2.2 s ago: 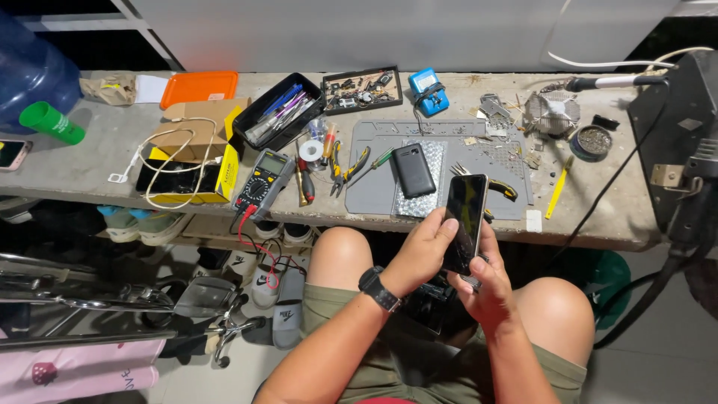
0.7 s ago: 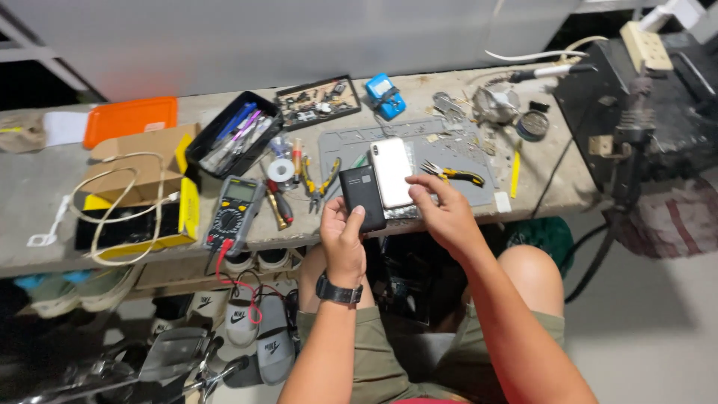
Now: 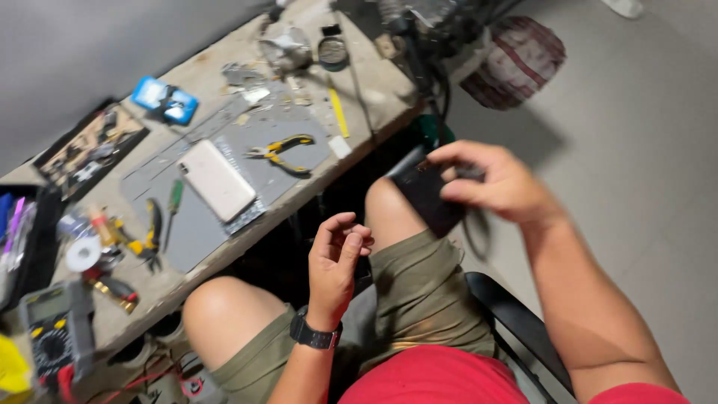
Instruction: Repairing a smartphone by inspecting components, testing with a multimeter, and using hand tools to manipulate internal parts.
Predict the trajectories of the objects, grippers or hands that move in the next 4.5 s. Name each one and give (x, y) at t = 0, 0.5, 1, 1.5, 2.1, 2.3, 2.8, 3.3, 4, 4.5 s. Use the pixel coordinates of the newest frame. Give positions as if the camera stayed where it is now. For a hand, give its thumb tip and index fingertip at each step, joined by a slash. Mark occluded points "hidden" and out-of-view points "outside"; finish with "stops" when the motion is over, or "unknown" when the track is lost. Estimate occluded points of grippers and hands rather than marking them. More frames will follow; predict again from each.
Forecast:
black phone casing: (429, 193) (468, 171) hidden hidden hidden hidden hidden hidden hidden hidden
small black phone battery: hidden hidden hidden hidden hidden (426, 243) (399, 267) (364, 275) (380, 243) (378, 244)
left hand: (356, 234)/(352, 216) (450, 218)/(448, 211) (444, 171)/(442, 177) (443, 178)/(442, 179) (401, 209)/(423, 210) (385, 207)/(426, 200) (338, 229)/(403, 208) (308, 245)/(372, 223) (375, 256)/(384, 239) (369, 253)/(370, 246)
right hand: (440, 192)/(432, 159) (476, 175)/(475, 168) (437, 162)/(431, 161) (437, 163)/(431, 163) (477, 175)/(461, 183) (420, 229)/(423, 191) (398, 301)/(402, 252) (369, 302)/(372, 251) (399, 241)/(386, 222) (397, 240)/(391, 229)

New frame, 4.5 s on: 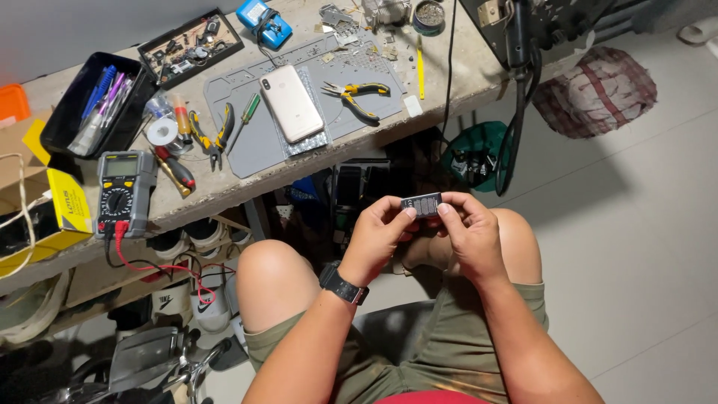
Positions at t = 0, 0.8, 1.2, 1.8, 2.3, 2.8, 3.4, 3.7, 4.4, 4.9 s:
small black phone battery: (423, 205) (419, 218) (421, 220) (422, 228) (423, 226) (424, 210) (432, 215) (429, 217) (428, 219) (414, 218)
left hand: (412, 212)/(413, 207) (425, 232)/(421, 232) (418, 232)/(421, 239) (419, 228)/(415, 245) (413, 222)/(419, 230) (414, 220)/(411, 221) (416, 224)/(419, 217) (415, 223)/(418, 218) (417, 224)/(419, 226) (401, 222)/(405, 222)
right hand: (443, 206)/(440, 194) (427, 217)/(430, 209) (429, 212)/(428, 211) (432, 214)/(427, 224) (434, 213)/(429, 225) (428, 219)/(421, 219) (438, 218)/(431, 210) (441, 219)/(433, 208) (441, 220)/(433, 212) (427, 219)/(420, 210)

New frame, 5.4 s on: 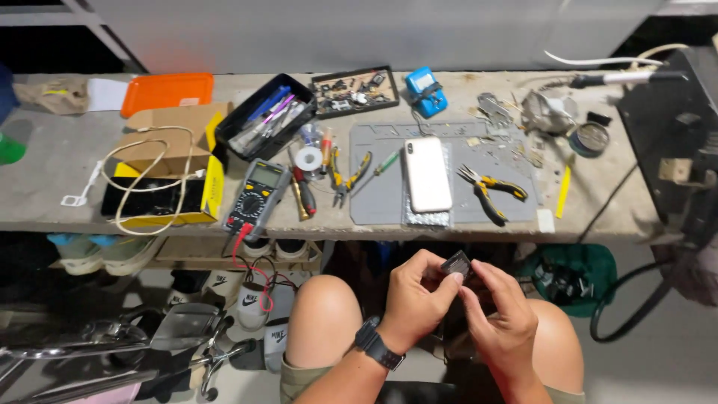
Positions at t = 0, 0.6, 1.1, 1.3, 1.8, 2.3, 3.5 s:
small black phone battery: (457, 267) (378, 74) (349, 81) stops
small clear plastic bag of parts: (311, 134) (311, 134) (311, 134) (312, 128) (314, 114) (304, 103) (245, 116)
left hand: (455, 275)/(449, 276) (410, 187)/(421, 193) (406, 187)/(411, 198) (402, 189)/(403, 206) (393, 189)/(399, 200) (400, 191)/(407, 200) (408, 194)/(409, 198)
right hand: (467, 288)/(476, 266) (391, 90)/(384, 76) (330, 112)/(322, 110) (324, 135)/(297, 143) (324, 119)/(333, 123) (316, 89)/(314, 96) (279, 99)/(236, 102)

